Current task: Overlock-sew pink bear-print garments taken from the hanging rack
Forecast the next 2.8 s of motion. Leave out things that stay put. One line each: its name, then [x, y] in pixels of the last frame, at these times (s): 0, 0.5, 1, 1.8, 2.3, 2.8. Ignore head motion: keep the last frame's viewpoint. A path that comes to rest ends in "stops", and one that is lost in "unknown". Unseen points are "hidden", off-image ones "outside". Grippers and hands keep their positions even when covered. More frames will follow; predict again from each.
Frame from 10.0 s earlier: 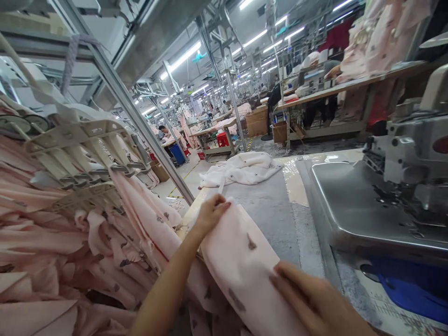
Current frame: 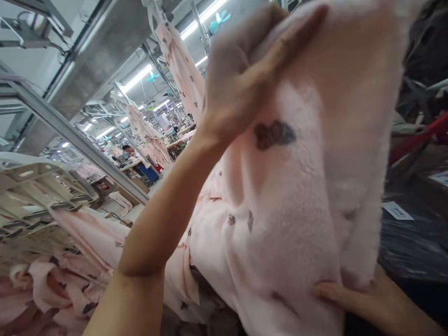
pink bear-print fleece garment: [294, 187] [260, 226] [244, 244] [243, 235] [245, 235] [246, 233]

